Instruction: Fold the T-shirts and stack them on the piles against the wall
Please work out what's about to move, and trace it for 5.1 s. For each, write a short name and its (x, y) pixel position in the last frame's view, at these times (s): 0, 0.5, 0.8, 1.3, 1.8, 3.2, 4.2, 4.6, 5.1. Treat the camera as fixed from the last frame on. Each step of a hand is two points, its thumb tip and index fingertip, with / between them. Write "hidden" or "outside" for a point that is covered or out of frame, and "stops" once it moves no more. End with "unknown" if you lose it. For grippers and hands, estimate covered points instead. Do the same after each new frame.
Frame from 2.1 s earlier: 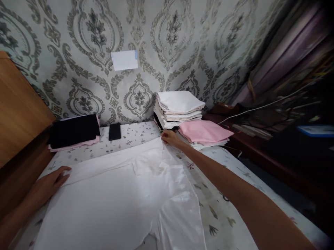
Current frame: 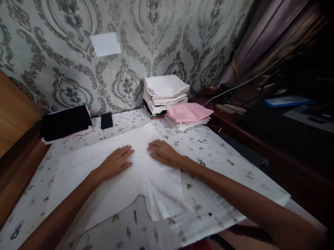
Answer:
white T-shirt: (116, 177) (115, 175) (116, 175) (111, 163) (109, 164) (120, 157) (107, 164) (103, 165) (107, 165)
left hand: (130, 161)/(132, 151) (83, 234)/(88, 219) (60, 231)/(68, 227) (59, 174)/(63, 176) (76, 164)/(76, 161) (136, 141)/(134, 139) (119, 151)/(121, 145) (134, 161)/(135, 149) (134, 161)/(135, 148)
right hand: (150, 153)/(147, 151) (188, 220)/(177, 209) (186, 202)/(175, 203) (149, 132)/(151, 135) (167, 145)/(167, 150) (172, 150)/(172, 152) (135, 147)/(134, 139) (143, 145)/(140, 140) (173, 144)/(173, 149)

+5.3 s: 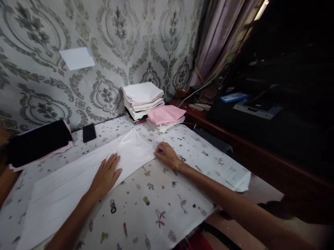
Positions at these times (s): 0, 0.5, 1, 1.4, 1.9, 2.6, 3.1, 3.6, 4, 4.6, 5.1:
white T-shirt: (91, 178) (92, 179) (100, 171) (100, 171) (103, 169) (100, 167) (114, 165) (112, 161) (115, 161) (116, 160) (116, 158)
left hand: (120, 169)/(121, 157) (118, 167)/(119, 156) (121, 177)/(121, 165) (75, 205)/(78, 186) (25, 200)/(27, 192) (40, 169)/(43, 165) (102, 144)/(99, 149) (100, 145)/(98, 148) (96, 146)/(94, 150) (77, 155)/(80, 154) (100, 201)/(98, 182)
right hand: (155, 153)/(157, 155) (157, 148)/(158, 154) (155, 152)/(152, 152) (128, 175)/(123, 174) (50, 240)/(49, 239) (47, 218)/(43, 219) (107, 186)/(111, 185) (110, 180)/(106, 179) (117, 171)/(114, 166) (95, 160)/(96, 152) (98, 163)/(96, 158)

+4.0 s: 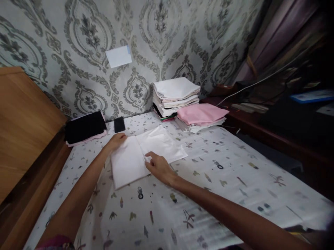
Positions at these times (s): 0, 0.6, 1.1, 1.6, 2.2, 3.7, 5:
white T-shirt: (142, 154) (142, 153) (143, 151) (142, 154) (143, 153) (165, 150) (159, 151)
left hand: (126, 138)/(124, 141) (111, 143)/(113, 142) (129, 186)/(127, 169) (117, 158)/(119, 152) (114, 147)/(110, 146) (166, 134)/(166, 129) (143, 131)/(141, 133)
right hand: (146, 163)/(143, 158) (125, 149)/(126, 143) (127, 152)/(126, 148) (125, 193)/(124, 196) (116, 188)/(113, 185) (186, 145)/(180, 143) (154, 134)/(153, 129)

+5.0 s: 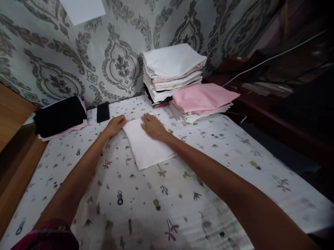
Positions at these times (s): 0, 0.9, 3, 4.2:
white T-shirt: (148, 143) (149, 144) (170, 54) (170, 55)
left hand: (127, 121)/(125, 123) (137, 176)/(136, 181) unknown
right hand: (142, 124)/(141, 118) (142, 124)/(141, 118) (193, 54)/(196, 46) (114, 151)/(113, 149)

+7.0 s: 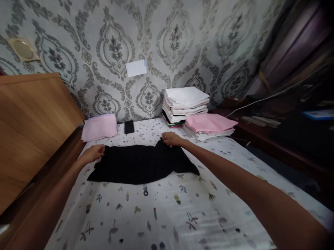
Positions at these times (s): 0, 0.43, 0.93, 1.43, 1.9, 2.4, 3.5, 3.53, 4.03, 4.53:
black T-shirt: (141, 163) (142, 158) (143, 156) (140, 167) (141, 167) (147, 173) stops
left hand: (102, 153)/(102, 152) (99, 145)/(98, 143) (101, 176)/(96, 177) (88, 186)/(86, 186) (105, 183)/(105, 183) (96, 197)/(99, 197) (107, 127)/(105, 128) (108, 129)/(106, 130) (107, 137)/(107, 137) (109, 135)/(107, 135)
right hand: (165, 140)/(163, 139) (167, 130)/(166, 126) (186, 158)/(185, 157) (194, 165)/(189, 162) (193, 180)/(187, 179) (218, 222)/(216, 223) (167, 130)/(165, 129) (167, 131)/(165, 129) (169, 126)/(169, 126) (168, 127)/(168, 126)

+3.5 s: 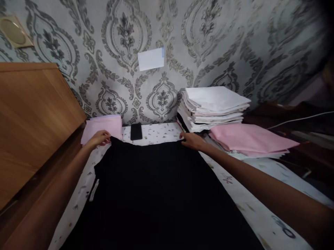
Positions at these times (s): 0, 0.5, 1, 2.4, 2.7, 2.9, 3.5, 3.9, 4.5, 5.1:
black T-shirt: (154, 194) (155, 195) (154, 190) (151, 209) (152, 213) (152, 213) (152, 213) (152, 213) (154, 194) (158, 215)
left hand: (110, 135)/(108, 136) (109, 144)/(108, 143) (110, 142)/(109, 141) unknown
right hand: (183, 142)/(180, 139) (187, 136)/(186, 136) (185, 137)/(185, 136) outside outside outside/(200, 246) outside (211, 213)/(204, 210) (183, 138)/(178, 138) (200, 164)/(193, 163)

